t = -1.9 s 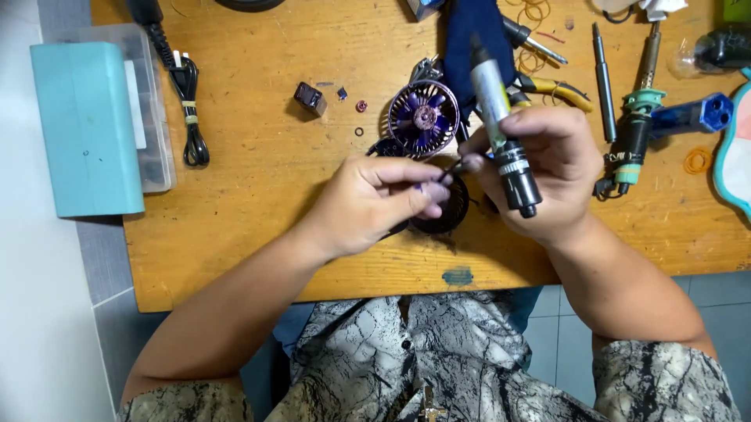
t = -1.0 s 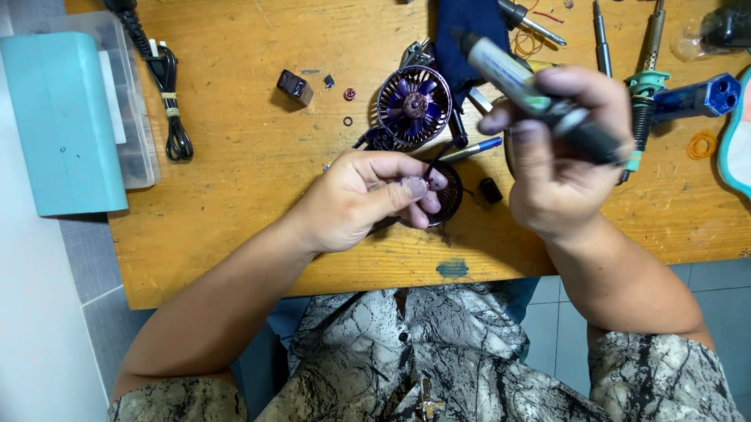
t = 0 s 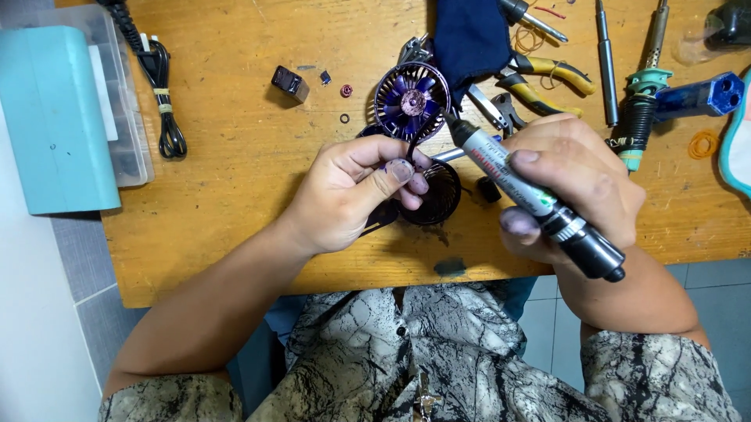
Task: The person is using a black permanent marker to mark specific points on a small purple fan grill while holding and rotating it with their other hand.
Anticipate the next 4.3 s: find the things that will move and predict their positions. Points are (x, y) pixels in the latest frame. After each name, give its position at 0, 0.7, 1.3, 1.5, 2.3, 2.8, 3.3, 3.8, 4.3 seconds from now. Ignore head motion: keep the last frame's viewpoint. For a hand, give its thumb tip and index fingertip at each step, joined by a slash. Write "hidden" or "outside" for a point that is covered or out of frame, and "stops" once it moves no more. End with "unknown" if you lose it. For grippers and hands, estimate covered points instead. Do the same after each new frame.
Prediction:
black permanent marker: (534, 197) (538, 191) (539, 190) (548, 188) (535, 191) (539, 196) (525, 202) (527, 200) (535, 192)
right hand: (511, 219)/(519, 162) (517, 213)/(525, 155) (492, 187)/(518, 153) (500, 184)/(525, 149) (492, 187)/(509, 156) (497, 192)/(516, 159) (478, 199)/(499, 164) (481, 198)/(494, 167) (491, 194)/(504, 151)

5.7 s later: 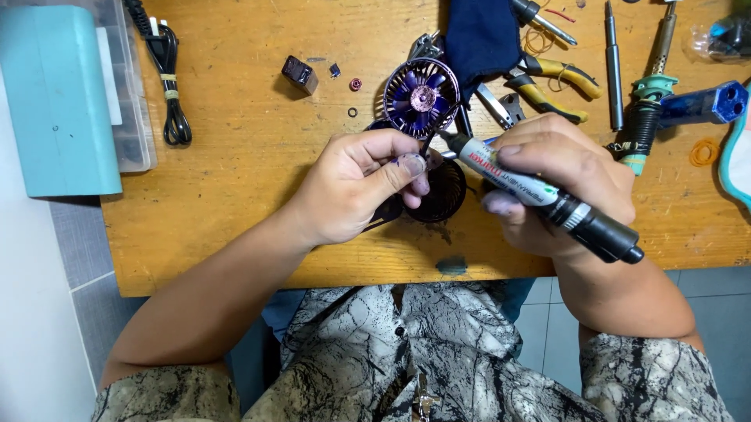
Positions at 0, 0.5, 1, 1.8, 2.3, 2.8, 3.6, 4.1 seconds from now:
black permanent marker: (540, 195) (546, 187) (540, 189) (501, 180) (516, 168) (557, 149) (538, 151) (536, 198)
short black and red wire: (428, 140) (427, 136) (425, 136) (428, 147) (432, 154) (446, 188) (449, 185) (412, 138)
left hand: (420, 165)/(427, 169) (419, 163)/(434, 162) (417, 162)/(430, 166) (422, 165)/(447, 146) (428, 174)/(454, 146) (429, 213)/(439, 123) (434, 197)/(426, 183) (408, 143)/(396, 137)
right hand: (493, 195)/(506, 154) (497, 185)/(514, 148) (496, 191)/(512, 150) (449, 192)/(470, 200) (455, 177)/(488, 191) (497, 196)/(554, 170) (485, 198)/(533, 178) (507, 211)/(512, 153)

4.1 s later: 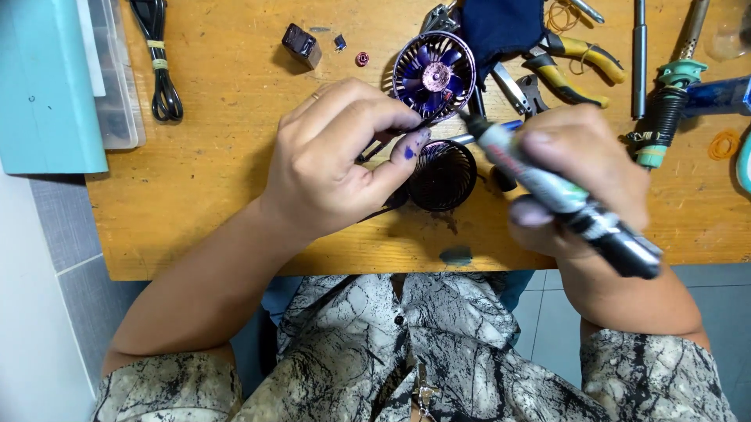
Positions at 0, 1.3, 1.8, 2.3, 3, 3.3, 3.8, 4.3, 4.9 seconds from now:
black permanent marker: (557, 193) (547, 198) (563, 206) (548, 212) (558, 210) (597, 194) (601, 187) (586, 198) (514, 164)
short black and red wire: (425, 123) (428, 125) (431, 129) (432, 129) (433, 134) (440, 133) (443, 136) (444, 137) (444, 145)
left hand: (419, 128)/(406, 122) (418, 137)/(410, 127) (424, 144)/(415, 129) (422, 145)/(414, 131) (425, 148)/(416, 136) (425, 148)/(416, 139) (421, 147)/(422, 146) (421, 144)/(420, 149) (432, 150)/(425, 143)
right hand: (524, 206)/(534, 143) (506, 206)/(519, 146) (509, 204)/(516, 155) (501, 215)/(509, 158) (505, 214)/(517, 153) (546, 196)/(544, 139) (551, 188)/(537, 135) (530, 202)/(531, 146) (528, 167)/(503, 153)

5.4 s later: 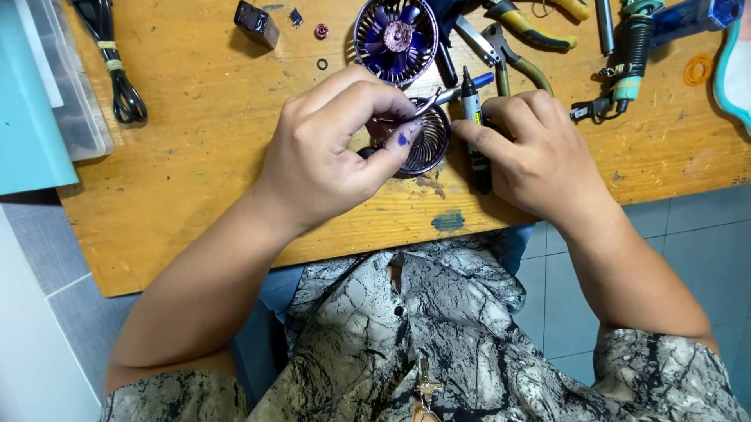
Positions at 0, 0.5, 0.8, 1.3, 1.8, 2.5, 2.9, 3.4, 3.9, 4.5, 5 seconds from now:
short black and red wire: (422, 109) (428, 112) (408, 90) (422, 107) (444, 102) (471, 71) (463, 73) (471, 63) (520, 66) hidden hidden
purple spiral fan grill with handle: (415, 140) (415, 140) (415, 140) (415, 140) (415, 140) (415, 140) (413, 144) (421, 135) (420, 69) (422, 79) (429, 74)
left hand: (412, 121)/(404, 113) (414, 129)/(408, 115) (391, 110)/(391, 94) (412, 127)/(406, 108) (418, 155)/(393, 38) (397, 197)/(350, 146) (388, 193)/(362, 159) (398, 194)/(391, 150) (427, 166)/(425, 66) (442, 161)/(391, 30) (449, 154)/(383, 29)
right hand: (507, 136)/(460, 120) (468, 124)/(466, 66) (426, 93)/(478, 50) (430, 117)/(424, 98) (457, 107)/(451, 93) (476, 75)/(478, 62) (476, 75)/(473, 64) (499, 62)/(491, 47) (543, 71)/(543, 43) (455, 125)/(446, 96) (432, 138)/(424, 94)

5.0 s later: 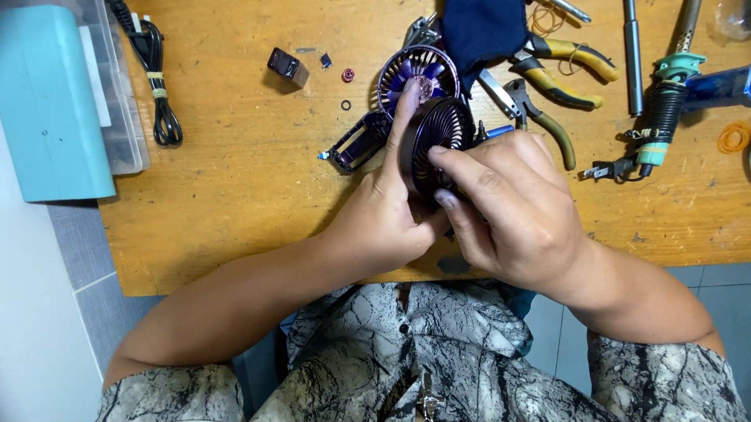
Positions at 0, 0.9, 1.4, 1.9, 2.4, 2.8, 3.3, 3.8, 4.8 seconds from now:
purple spiral fan grill with handle: (441, 145) (424, 143) (414, 143) (409, 143) (405, 141) (404, 144) (403, 122) (429, 125) (435, 122)
left hand: (462, 204)/(407, 83) (442, 197)/(402, 88) (445, 206)/(402, 89) (447, 197)/(399, 90) (426, 187)/(400, 94) (428, 181)/(404, 93) (454, 196)/(378, 55) (447, 219)/(431, 117) (431, 181)/(418, 93)
right hand: (443, 193)/(439, 151) (441, 181)/(436, 141) (439, 186)/(435, 150) (439, 186)/(436, 153) (431, 184)/(436, 161) (441, 180)/(438, 161) (523, 132)/(526, 64) (496, 136)/(493, 75) (502, 140)/(516, 80)

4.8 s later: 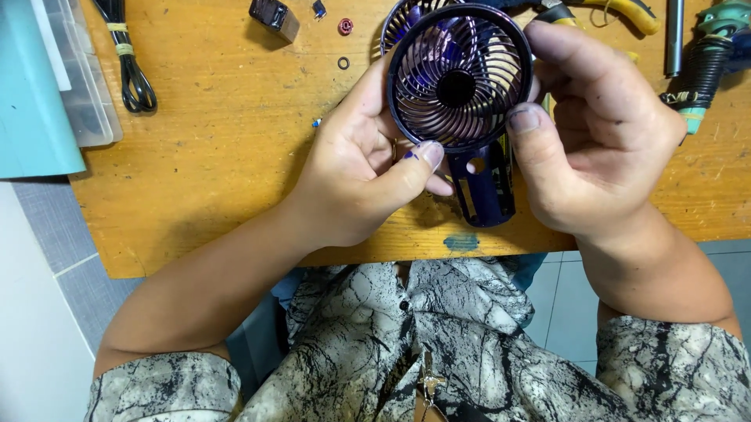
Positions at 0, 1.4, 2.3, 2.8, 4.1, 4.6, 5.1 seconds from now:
purple spiral fan grill with handle: (458, 82) (459, 83) (457, 92) (468, 82) (469, 79) (471, 78) (467, 69)
left hand: (441, 154)/(427, 48) (435, 142)/(440, 67) (389, 93)/(434, 69) (412, 126)/(439, 58) (425, 132)/(439, 47) (422, 129)/(426, 34) (439, 144)/(450, 96)
right hand: (525, 105)/(547, 31) (524, 112)/(553, 37) (521, 122)/(551, 48) (537, 112)/(565, 30) (535, 108)/(564, 28) (533, 118)/(571, 39) (530, 119)/(574, 18)

